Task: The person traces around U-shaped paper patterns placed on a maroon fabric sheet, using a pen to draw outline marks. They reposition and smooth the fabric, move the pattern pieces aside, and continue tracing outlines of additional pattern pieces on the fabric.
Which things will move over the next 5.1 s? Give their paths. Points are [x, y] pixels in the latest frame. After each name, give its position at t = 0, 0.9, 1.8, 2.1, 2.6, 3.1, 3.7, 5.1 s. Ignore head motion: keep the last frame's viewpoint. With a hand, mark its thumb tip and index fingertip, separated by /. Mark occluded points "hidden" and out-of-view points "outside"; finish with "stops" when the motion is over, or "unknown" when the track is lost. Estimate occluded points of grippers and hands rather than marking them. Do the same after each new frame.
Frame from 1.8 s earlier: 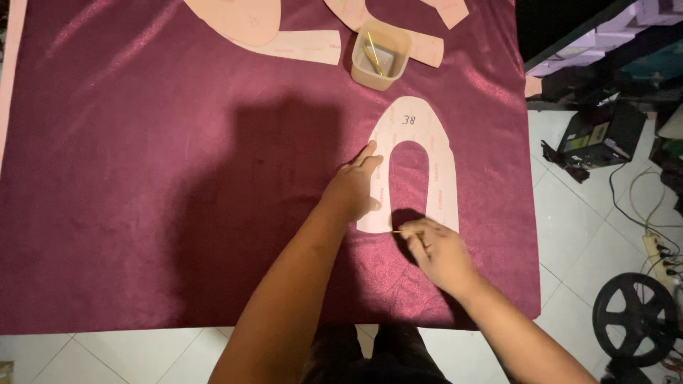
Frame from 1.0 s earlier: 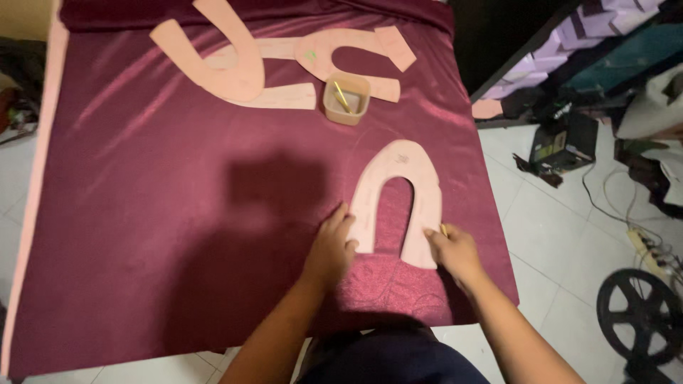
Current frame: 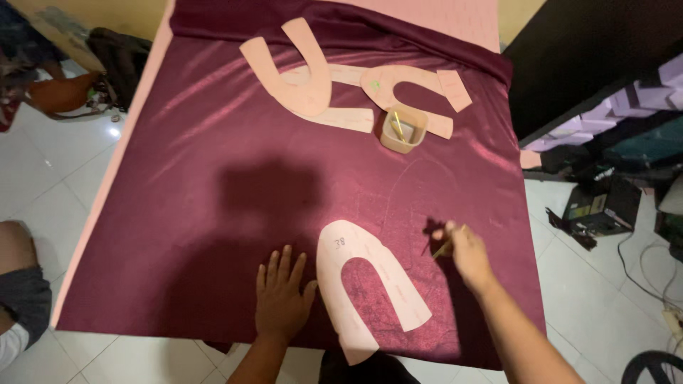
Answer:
pink U-shaped paper pattern marked 38: [346, 250] [346, 250] [346, 250] [346, 250] [346, 250] [346, 250] [321, 233] [323, 228]
thin yellow pen: [446, 244] [445, 164] [443, 164] [443, 165] [444, 163] [451, 251] [370, 311] [415, 310]
left hand: [315, 280]/[301, 252] [334, 243]/[323, 218] [333, 244]/[322, 219] [333, 243]/[321, 217] [333, 242]/[322, 216] [337, 239]/[323, 215] [314, 270]/[320, 243] [308, 266]/[321, 235]
right hand: [452, 221]/[439, 235] [438, 158]/[439, 156] [439, 160]/[437, 160] [438, 162]/[437, 162] [437, 160]/[435, 160] [451, 241]/[443, 253] [374, 304]/[358, 306] [408, 306]/[407, 303]

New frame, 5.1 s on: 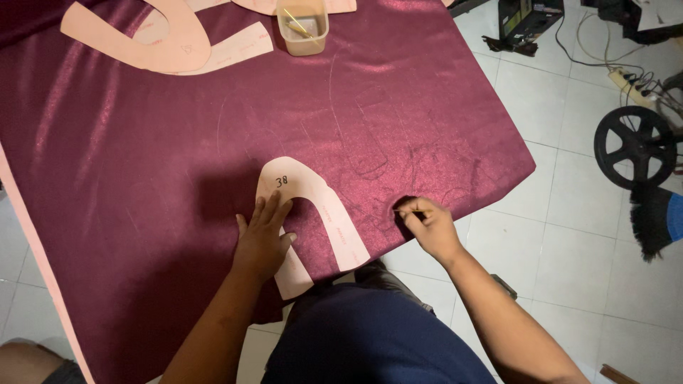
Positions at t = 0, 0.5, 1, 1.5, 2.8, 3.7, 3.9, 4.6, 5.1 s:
thin yellow pen: [414, 211] [412, 213] [414, 213] [415, 214] [249, 94] [253, 96] [249, 95] [297, 111] [293, 260]
left hand: [295, 236]/[288, 200] [292, 236]/[286, 200] [291, 238]/[286, 203] [293, 238]/[287, 204] [260, 246]/[244, 220] [260, 246]/[244, 220] [260, 246]/[245, 220] [257, 245]/[241, 220] [255, 254]/[249, 239]
right hand: [406, 212]/[403, 210] [403, 213]/[400, 212] [403, 213]/[401, 212] [404, 212]/[400, 210] [238, 92]/[237, 89] [244, 95]/[242, 93] [240, 95]/[238, 93] [286, 110]/[288, 125] [296, 293]/[276, 258]

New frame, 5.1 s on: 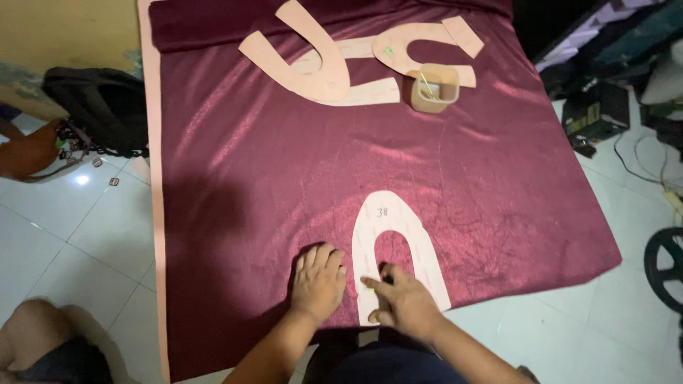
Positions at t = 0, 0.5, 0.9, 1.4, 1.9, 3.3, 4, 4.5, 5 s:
pink U-shaped paper pattern marked 38: [385, 222] [394, 219] [427, 211] [505, 190] stops
thin yellow pen: [381, 286] [452, 272] [488, 268] [498, 265] [401, 282] [551, 250] [539, 268] stops
left hand: [344, 271]/[340, 255] [370, 269]/[362, 265] [372, 270]/[363, 260] [327, 290]/[315, 267] [302, 309]/[293, 259] [310, 286]/[291, 261] [301, 272]/[280, 242] [357, 285]/[356, 255] [253, 316]/[196, 326]
right hand: [375, 320]/[366, 280] [432, 271]/[452, 253] [462, 258]/[472, 257] [510, 242]/[488, 247] [387, 277]/[383, 271] [512, 253]/[559, 247] [497, 266]/[542, 247] [500, 266]/[547, 249] [509, 267]/[545, 245]

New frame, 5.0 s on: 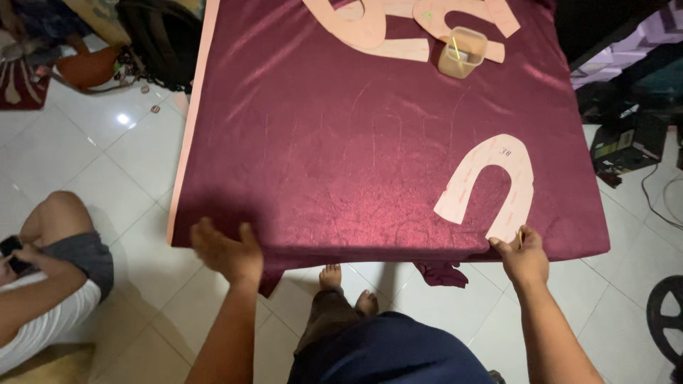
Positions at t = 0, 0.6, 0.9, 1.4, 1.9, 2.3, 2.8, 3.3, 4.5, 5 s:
thin yellow pen: [521, 238] [509, 287] [445, 316] [389, 298] [408, 306] [427, 316] [436, 316] [409, 304] [400, 322] [432, 308]
maroon fabric sheet: [384, 126] [386, 138] [393, 145] [388, 184] [390, 188] [390, 194] [386, 201] [380, 206] stops
left hand: [245, 213]/[196, 206] [207, 221]/[204, 222] [249, 284]/[246, 283] [220, 324]/[233, 312] [205, 326]/[219, 315] [213, 339]/[225, 330] [215, 371]/[222, 356] [212, 358]/[221, 349] outside [212, 383]/[229, 368]
right hand: [488, 234]/[529, 223] [482, 279]/[507, 273] [424, 305]/[436, 302] [374, 288]/[380, 302] [393, 287]/[395, 297] [410, 302]/[410, 311] [419, 303]/[417, 312] [391, 286]/[396, 300] [386, 304]/[386, 314] [412, 294]/[410, 301]

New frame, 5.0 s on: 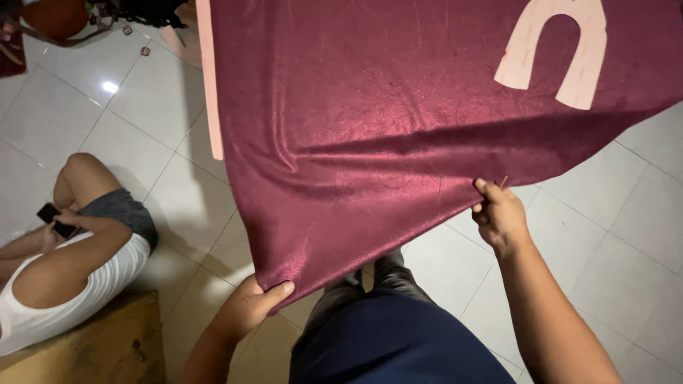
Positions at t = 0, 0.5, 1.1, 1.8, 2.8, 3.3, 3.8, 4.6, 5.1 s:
thin yellow pen: [502, 183] [472, 203] [461, 210] [486, 222] [432, 211] [374, 209] [370, 218] [488, 173] [617, 151]
maroon fabric sheet: [416, 101] [414, 105] [416, 107] [413, 108] [422, 93] [423, 87] [417, 89] [388, 72] [412, 37]
left hand: [291, 286]/[300, 273] [278, 282]/[285, 280] [275, 273]/[279, 282] [247, 274]/[259, 289] [260, 275]/[272, 283] [261, 279]/[269, 288] [264, 280]/[276, 278] [273, 255]/[266, 264] [281, 227]/[274, 237]
right hand: [477, 175]/[476, 182] [449, 195]/[451, 202] [437, 205]/[442, 213] [490, 199]/[485, 204] [425, 209]/[419, 200] [375, 212]/[377, 183] [370, 221]/[371, 191] [481, 164]/[500, 145] [604, 131]/[612, 124]

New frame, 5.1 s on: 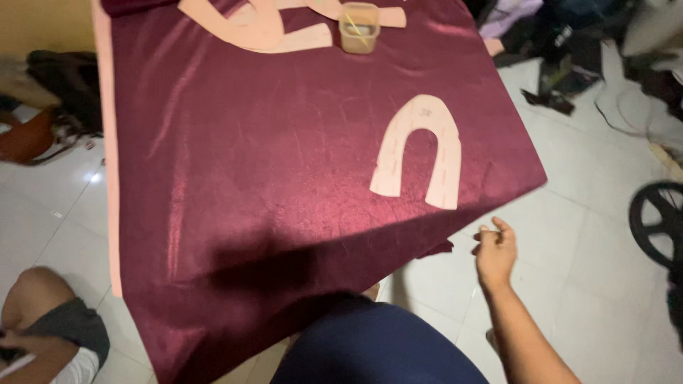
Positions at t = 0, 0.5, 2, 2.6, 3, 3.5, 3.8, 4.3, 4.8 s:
pink U-shaped paper pattern marked 38: [424, 121] [424, 121] [421, 121] [377, 118] [365, 122] [303, 131] [294, 136] [261, 149] [226, 131]
thin yellow pen: [498, 237] [469, 192] [461, 202] [454, 186] [440, 179] [369, 190] [341, 201] [306, 218] [260, 209]
maroon fabric sheet: [309, 149] [309, 124] stops
left hand: [194, 346]/[192, 356] [210, 282]/[185, 278] [317, 191]/[302, 168] [336, 193]/[324, 185] [282, 232]/[266, 220] [260, 250]/[246, 228] [260, 249]/[246, 228] [244, 269]/[238, 251] [132, 325]/[139, 301]
right hand: [482, 220]/[492, 211] [445, 193]/[470, 180] [436, 200]/[447, 205] [438, 183]/[437, 188] [423, 182]/[420, 181] [355, 193]/[354, 196] [333, 206]/[335, 206] [291, 223]/[295, 220] [252, 203]/[251, 198]

